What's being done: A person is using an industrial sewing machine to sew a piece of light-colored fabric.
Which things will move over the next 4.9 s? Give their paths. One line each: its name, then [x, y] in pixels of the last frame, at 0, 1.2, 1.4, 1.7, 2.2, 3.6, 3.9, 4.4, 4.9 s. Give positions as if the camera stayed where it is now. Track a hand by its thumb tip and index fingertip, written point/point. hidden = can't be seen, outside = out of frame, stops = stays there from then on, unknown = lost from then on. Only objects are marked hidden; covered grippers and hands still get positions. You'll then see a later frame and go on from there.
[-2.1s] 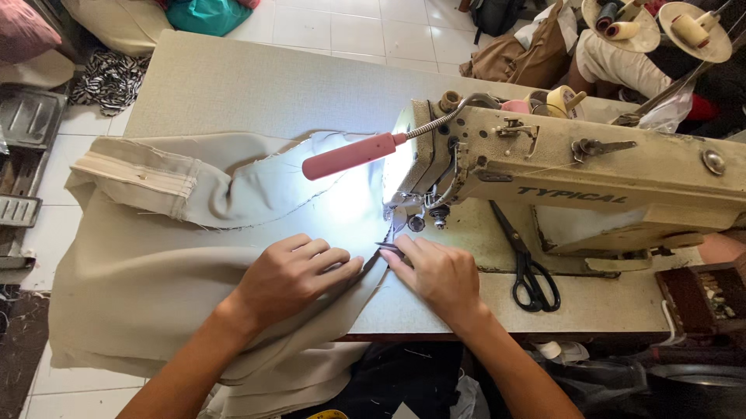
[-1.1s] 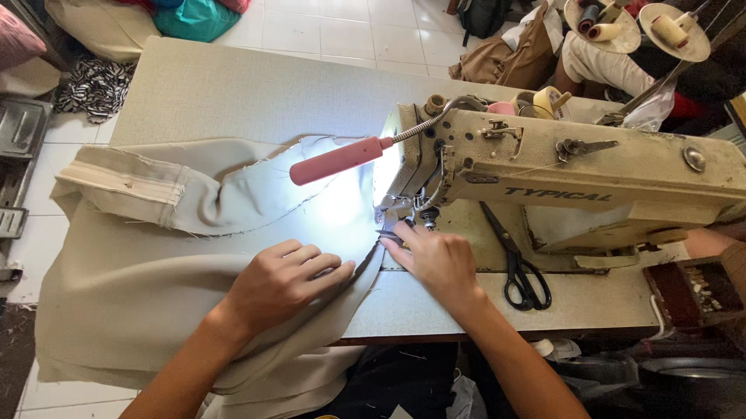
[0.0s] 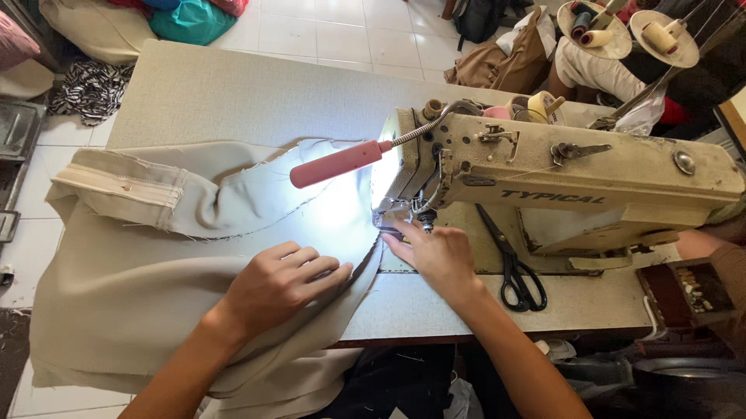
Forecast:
yellow thread snips: [395, 233] [432, 233] [438, 233] stops
left hand: [339, 277]/[338, 275] [335, 267]/[342, 272] [334, 253]/[342, 250] [357, 338]/[342, 294] [326, 311]/[346, 296] [344, 281]/[354, 276] [353, 282]/[364, 271] [354, 282]/[362, 274] [354, 286]/[360, 278]
right hand: [389, 240]/[398, 229] [400, 240]/[425, 234] [382, 272]/[379, 256] [360, 287]/[358, 276] [375, 299]/[366, 290] [369, 304]/[371, 283] [368, 305]/[377, 279] [358, 317]/[366, 299] [326, 363]/[332, 322]

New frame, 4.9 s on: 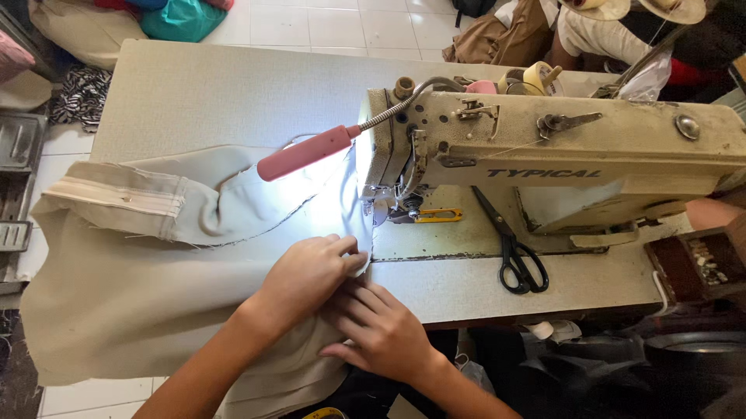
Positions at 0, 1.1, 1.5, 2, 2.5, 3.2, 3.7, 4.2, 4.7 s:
light beige fabric piece: [196, 258] [204, 254] [200, 257] [200, 259] [203, 261] [206, 265] [204, 264] [207, 261] [213, 261]
left hand: [347, 274]/[353, 266] [340, 274]/[354, 260] [341, 272]/[352, 261] [341, 271]/[351, 264] [346, 274]/[356, 263] [354, 268]/[362, 258] [365, 262]/[369, 255] [364, 270]/[375, 250] [366, 266]/[377, 249]
right hand: [318, 352]/[323, 312] [314, 356]/[318, 317] [318, 360]/[323, 320] [316, 356]/[321, 318] [321, 354]/[324, 317] [327, 351]/[332, 315] [322, 357]/[335, 317] [339, 355]/[346, 322] [393, 287]/[392, 280]

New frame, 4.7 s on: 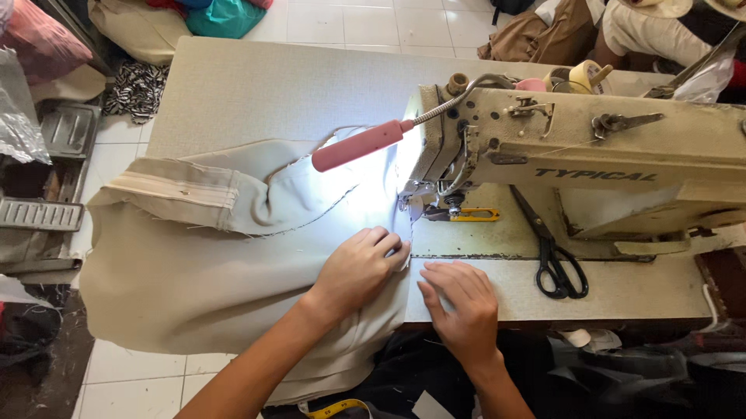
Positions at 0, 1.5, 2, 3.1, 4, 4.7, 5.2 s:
light beige fabric piece: [248, 246] [241, 233] [241, 233] [233, 235] [233, 234] [232, 237] [232, 246]
left hand: [393, 259]/[405, 243] [369, 239]/[377, 227] [381, 256]/[384, 248] [384, 260]/[386, 250] [381, 255]/[386, 245] [388, 253]/[385, 246] [387, 255]/[379, 251]
right hand: [420, 281]/[419, 274] [412, 281]/[413, 277] [397, 289]/[396, 275] [378, 299]/[375, 289] [378, 295]/[377, 283] [543, 232]/[607, 204] unknown

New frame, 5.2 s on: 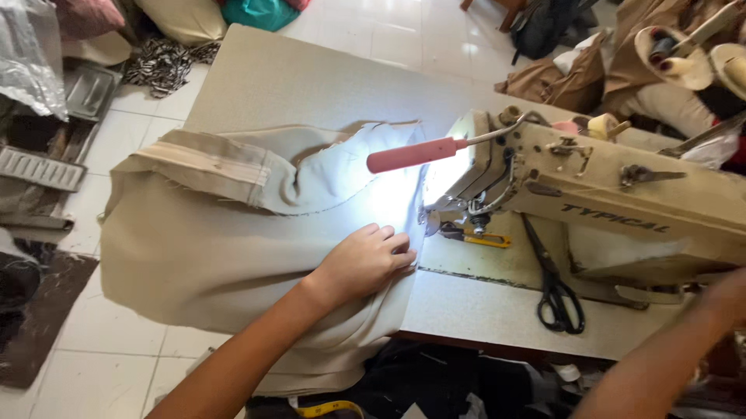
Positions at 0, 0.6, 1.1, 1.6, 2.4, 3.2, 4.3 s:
light beige fabric piece: [266, 235] [273, 241] [274, 244] [280, 245] [287, 250] [286, 290] [303, 288]
left hand: [411, 268]/[404, 262] [389, 246]/[392, 237] [395, 249]/[362, 243] [358, 257]/[347, 239] [221, 279]/[213, 222] [226, 322]/[184, 315] [245, 296]/[249, 270]

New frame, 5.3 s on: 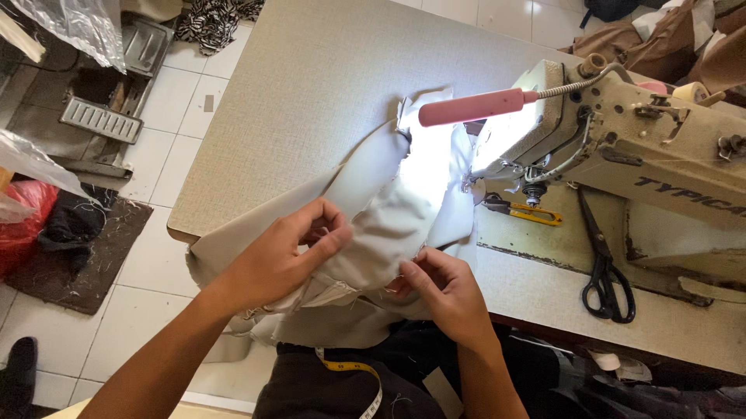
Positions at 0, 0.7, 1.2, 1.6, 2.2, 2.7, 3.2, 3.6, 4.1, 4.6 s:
light beige fabric piece: [361, 227] [357, 222] [367, 218] [340, 180] [313, 155] [334, 150] [333, 155] [318, 155] [308, 156] [301, 155]
yellow thread snips: [528, 212] [528, 212] [528, 212] [528, 212] [528, 212] [528, 212] [528, 212] [528, 212] [494, 232] [471, 246]
left hand: [349, 233]/[345, 238] [355, 267]/[321, 275] [312, 230]/[303, 245] [290, 202]/[269, 182] [327, 165]/[327, 115] [385, 243]/[378, 222] [388, 280]/[389, 275] [382, 293]/[421, 260] [372, 285]/[421, 263] [374, 293]/[420, 264]
right hand: [403, 264]/[399, 280] [373, 292]/[387, 297] [388, 282]/[382, 288] [460, 285]/[452, 278] [375, 308]/[402, 268] [416, 301]/[408, 281] [434, 303]/[420, 293] [516, 231]/[535, 213] [502, 243]/[499, 231] [466, 250]/[474, 253]

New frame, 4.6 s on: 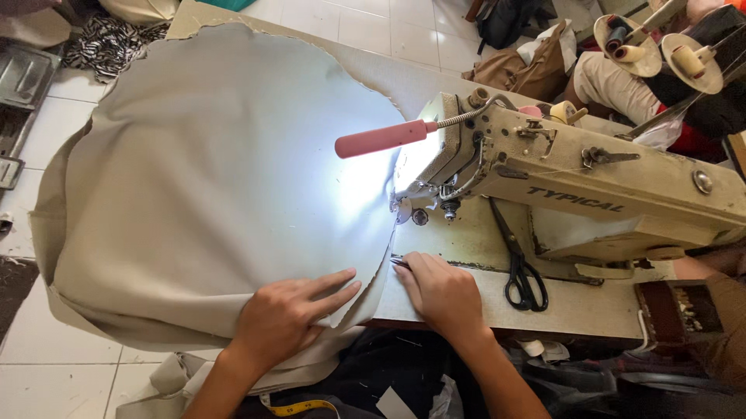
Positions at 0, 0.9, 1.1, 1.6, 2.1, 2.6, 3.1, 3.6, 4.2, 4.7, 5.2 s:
yellow thread snips: [404, 263] [393, 261] [391, 258] [392, 257] [396, 250] [394, 250] [400, 244] [396, 241] [399, 236] [397, 235] [404, 229]
right hand: [400, 268]/[407, 269] [386, 265]/[403, 267] [385, 264]/[400, 262] [387, 265]/[402, 264] [391, 256]/[407, 256] [390, 256]/[406, 256] [393, 250]/[410, 250] [393, 248]/[408, 247] [395, 242]/[411, 243] [394, 243]/[408, 240] [402, 235]/[414, 229]

